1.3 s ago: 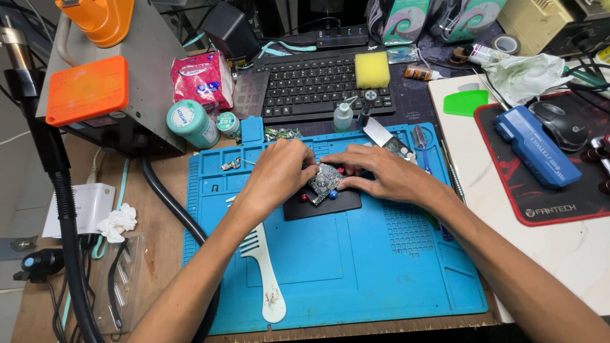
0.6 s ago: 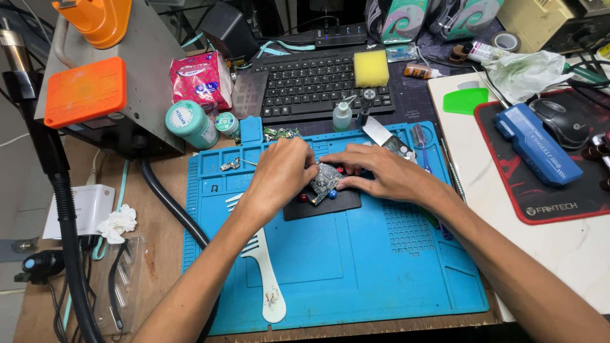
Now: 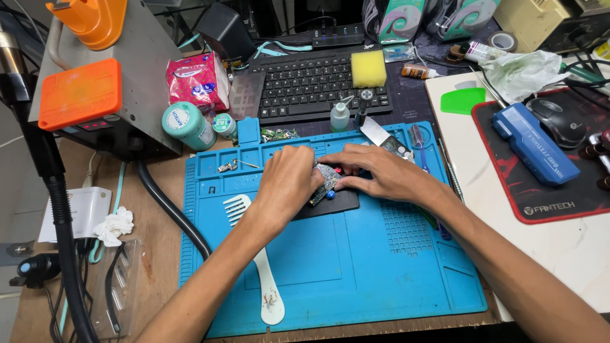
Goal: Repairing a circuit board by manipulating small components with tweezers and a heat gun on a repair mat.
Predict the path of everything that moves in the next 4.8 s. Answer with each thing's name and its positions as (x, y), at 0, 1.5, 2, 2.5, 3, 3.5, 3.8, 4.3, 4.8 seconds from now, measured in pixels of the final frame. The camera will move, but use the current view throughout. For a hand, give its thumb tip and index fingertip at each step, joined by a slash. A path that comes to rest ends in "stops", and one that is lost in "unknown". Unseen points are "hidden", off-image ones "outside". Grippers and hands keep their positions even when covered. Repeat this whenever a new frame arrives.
green-handled precision knife: (425, 220) (425, 220) (425, 220) (425, 220) (425, 220) (425, 220) (410, 206) (401, 173) (384, 205)
left hand: (311, 169)/(303, 180) (311, 166)/(301, 181) (310, 168)/(308, 177) (305, 219)/(312, 163) (313, 219)/(331, 163) (323, 220)/(330, 164) (336, 218)/(329, 157) (333, 210)/(330, 155) (331, 209)/(330, 161)
right hand: (333, 185)/(317, 160) (336, 185)/(320, 160) (335, 186)/(321, 161) (338, 214)/(329, 158) (353, 231)/(356, 176) (367, 152)/(366, 152) (389, 183)/(384, 160) (385, 152)/(365, 145) (350, 192)/(353, 181)

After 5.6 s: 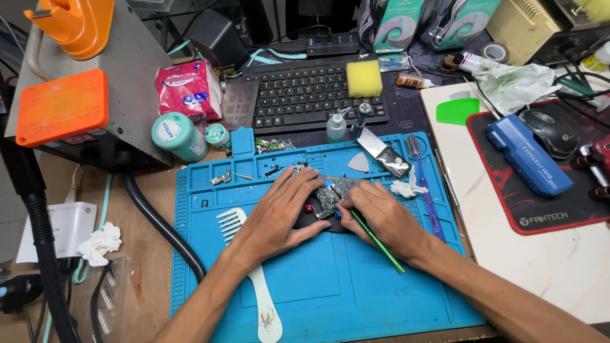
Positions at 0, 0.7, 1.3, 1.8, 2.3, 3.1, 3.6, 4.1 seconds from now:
green-handled precision knife: (372, 234) (368, 232) (379, 206) (388, 204) stops
right hand: (339, 208)/(343, 209) (338, 205)/(345, 207) (340, 212)/(345, 189) (349, 208)/(348, 189) (349, 205)/(351, 193) stops

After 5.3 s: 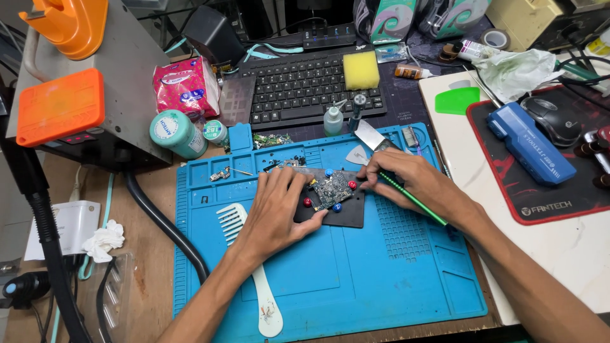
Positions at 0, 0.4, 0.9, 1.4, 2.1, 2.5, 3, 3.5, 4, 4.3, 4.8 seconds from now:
green-handled precision knife: (407, 194) (403, 197) (403, 198) (405, 198) (405, 199) (403, 191) (383, 198) (394, 230) stops
right hand: (368, 187)/(368, 185) (363, 187)/(368, 190) (361, 186)/(369, 192) (360, 186)/(369, 195) (357, 188)/(369, 195) (364, 175)/(360, 173) (380, 170)/(370, 167) (331, 221)/(325, 171) stops

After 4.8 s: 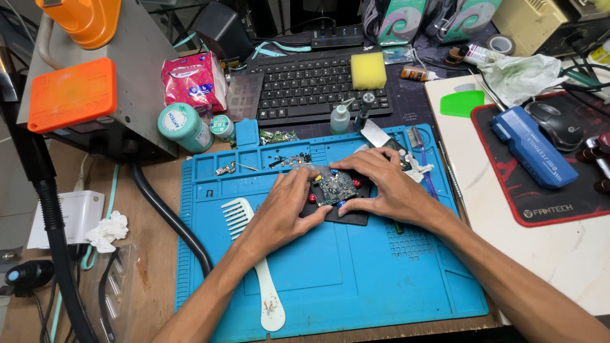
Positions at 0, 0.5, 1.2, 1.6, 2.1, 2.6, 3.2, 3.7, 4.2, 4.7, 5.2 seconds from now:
right hand: (338, 217)/(334, 166) (337, 217)/(335, 167) (338, 214)/(336, 166) (338, 214)/(336, 167) (348, 209)/(343, 171) (346, 211)/(341, 168) (342, 211)/(339, 168) stops

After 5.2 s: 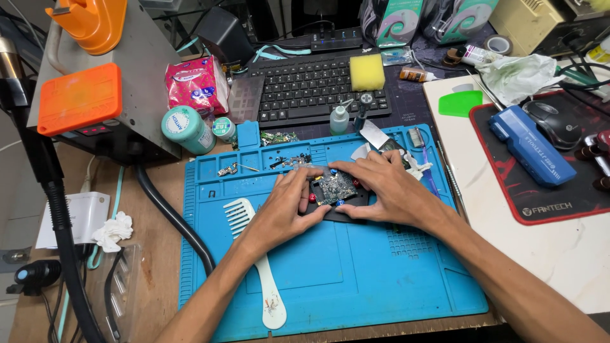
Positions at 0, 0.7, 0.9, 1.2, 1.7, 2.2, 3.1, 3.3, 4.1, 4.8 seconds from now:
green-handled precision knife: (396, 227) (396, 227) (396, 227) (396, 227) hidden hidden hidden hidden (395, 197) (449, 171)
left hand: (326, 211)/(324, 173) (328, 210)/(328, 177) (328, 210)/(328, 176) (328, 211)/(328, 176) (329, 211)/(329, 176) (328, 211)/(329, 176) (330, 212)/(329, 176) (329, 216)/(328, 174) (333, 222)/(346, 164) (337, 220)/(346, 166)
right hand: (338, 211)/(333, 166) (340, 213)/(335, 166) (340, 214)/(336, 166) (340, 217)/(335, 166) (345, 220)/(341, 165) (345, 223)/(342, 166) (346, 227)/(341, 165) (350, 224)/(345, 162) (389, 202)/(382, 181) (442, 173)/(436, 164)

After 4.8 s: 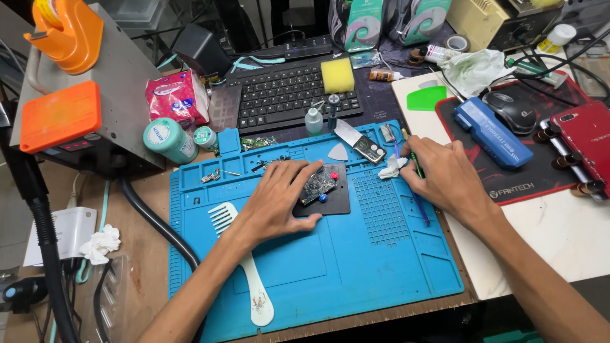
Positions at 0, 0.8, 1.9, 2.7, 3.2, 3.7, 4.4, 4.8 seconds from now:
metal tweezers: hidden hidden hidden hidden (443, 181) (416, 152) (336, 171) (283, 190)
left hand: (317, 216)/(322, 163) (357, 221)/(360, 162) (427, 196)/(432, 178) (432, 205)/(435, 206) (460, 199)/(457, 195) (404, 137)/(404, 137) (303, 169)/(308, 168) (152, 155)/(170, 159)
right hand: (412, 163)/(406, 155) (408, 162)/(408, 159) (437, 149)/(433, 143) (447, 137)/(447, 138) (445, 136)/(446, 136) (415, 167)/(402, 161) (349, 181)/(338, 172) (287, 197)/(278, 190)

